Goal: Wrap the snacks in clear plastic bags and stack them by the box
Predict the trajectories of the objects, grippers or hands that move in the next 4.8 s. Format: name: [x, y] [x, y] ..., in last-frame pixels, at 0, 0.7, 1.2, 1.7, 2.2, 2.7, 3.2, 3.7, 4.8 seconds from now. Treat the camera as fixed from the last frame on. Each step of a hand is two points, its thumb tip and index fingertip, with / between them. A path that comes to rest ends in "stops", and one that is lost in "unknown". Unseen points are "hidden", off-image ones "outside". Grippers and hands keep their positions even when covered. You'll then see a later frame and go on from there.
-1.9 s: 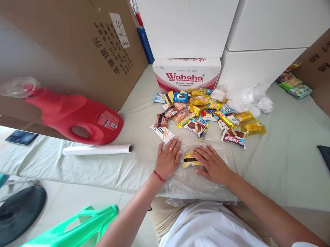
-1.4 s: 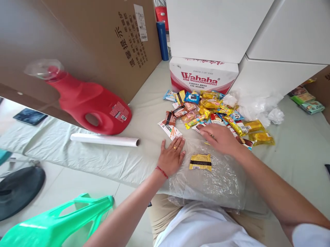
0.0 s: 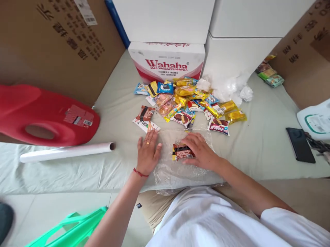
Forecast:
clear plastic wrap sheet: [183, 165] [184, 161] [181, 148] [186, 147] [182, 144] [179, 151] [170, 154] [172, 156] [192, 150]
red-brown snack packet: [184, 152] [184, 151] [184, 151] [187, 150] [187, 148] [181, 153] [176, 153] [176, 155] hidden
left hand: [160, 143]/[158, 130] [158, 186]/[166, 183] [153, 145]/[150, 147] [179, 159]/[189, 152] [181, 152]/[189, 148] [174, 153]/[181, 147] [157, 151]/[154, 148] [165, 151]/[160, 153] [189, 151]/[187, 143]
right hand: [183, 161]/[180, 142] [216, 177]/[208, 176] [205, 140]/[207, 145] [183, 132]/[179, 129] [182, 131]/[183, 132] [188, 153]/[183, 154] [185, 158]/[173, 158] [186, 159]/[171, 158] [194, 151]/[189, 152]

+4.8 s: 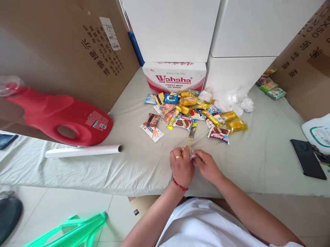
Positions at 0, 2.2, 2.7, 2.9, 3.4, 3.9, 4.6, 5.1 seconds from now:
clear plastic wrap sheet: [192, 156] [276, 89] [264, 84] stops
clear plastic wrap sheet: hidden [239, 95] [239, 95] [236, 89] [208, 130] [196, 135] [197, 137] [199, 147]
right hand: [194, 156]/[190, 157] [272, 86]/[266, 92] [237, 85]/[238, 81] [235, 77]/[236, 80] [209, 125]/[212, 129] [198, 137]/[197, 136] [204, 139]/[206, 138] [200, 139]/[199, 139]

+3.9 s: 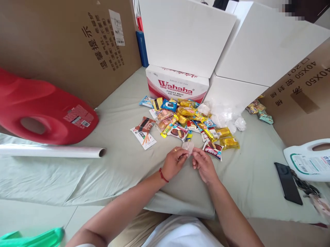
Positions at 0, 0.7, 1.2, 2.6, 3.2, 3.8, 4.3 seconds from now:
clear plastic wrap sheet: [189, 148] [190, 150] [190, 160] [196, 159] [188, 159] [178, 159] [187, 174]
left hand: [188, 155]/[190, 155] [178, 150]/[178, 141] [184, 156]/[188, 155] [198, 164]/[194, 160] [160, 159]/[158, 162] [173, 170]/[167, 175] [169, 169]/[163, 176]
right hand: [194, 152]/[192, 150] [198, 155]/[200, 154] [195, 155]/[194, 153] [208, 150]/[201, 153] [218, 157]/[213, 162] [180, 162]/[176, 152] [181, 168]/[174, 168]

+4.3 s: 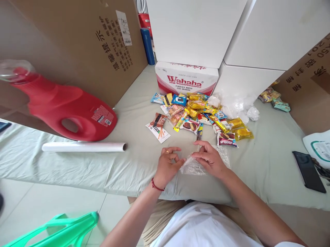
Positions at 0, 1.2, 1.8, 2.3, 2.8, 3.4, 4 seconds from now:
clear plastic wrap sheet: [201, 163] [199, 161] [199, 166] [206, 169] [212, 173] [213, 173] [206, 159]
left hand: [185, 158]/[180, 164] [189, 163]/[191, 165] [190, 160]/[187, 162] [201, 159]/[200, 167] [207, 163]/[203, 175] [214, 172]/[203, 180] [200, 163]/[199, 173]
right hand: [197, 156]/[191, 157] [206, 159]/[206, 162] [207, 159]/[207, 160] [210, 170]/[209, 171] [221, 169]/[219, 169] [223, 171]/[221, 171] [213, 168]/[213, 156]

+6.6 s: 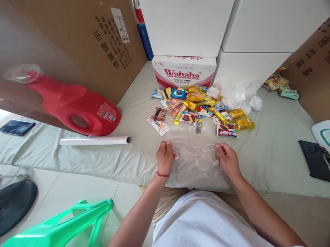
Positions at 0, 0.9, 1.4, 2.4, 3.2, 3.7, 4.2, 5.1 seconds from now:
clear plastic wrap sheet: [195, 163] [198, 163] [199, 161] [200, 164] [201, 160] [197, 154] [191, 159] hidden
yellow snack bar: [209, 102] [209, 102] [209, 102] [209, 102] [209, 102] [209, 102] [209, 102] [225, 98]
left hand: [170, 142]/[172, 147] [182, 145]/[182, 136] [177, 139]/[175, 131] [177, 142]/[173, 133] [183, 139]/[182, 128] [178, 131]/[177, 125] [182, 140]/[179, 130] unknown
right hand: [215, 145]/[214, 149] [221, 152]/[216, 153] [216, 133]/[218, 129] [213, 136]/[213, 136] [224, 204]/[215, 194] [177, 180]/[173, 167] [203, 136]/[199, 136] [224, 106]/[230, 101]

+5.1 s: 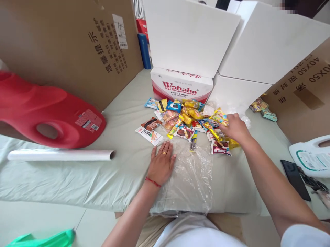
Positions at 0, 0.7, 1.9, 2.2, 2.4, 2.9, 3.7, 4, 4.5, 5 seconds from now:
yellow snack bar: [220, 117] [178, 169] [180, 174] stops
yellow snack bar: [212, 132] [212, 132] [212, 132] [212, 132] [212, 132] [195, 150] [183, 169] stops
yellow snack bar: [175, 128] [175, 128] [175, 128] [175, 128] [175, 128] [175, 128] [175, 128] [172, 131] [182, 159] [182, 165]
right hand: [219, 124]/[224, 120] [181, 177]/[180, 161] [186, 175]/[178, 163] [185, 172]/[182, 161] [213, 140]/[213, 135] [200, 153]/[197, 146] [184, 150]/[181, 147] [172, 124]/[172, 126] [183, 161]/[179, 158] [182, 152]/[180, 146]

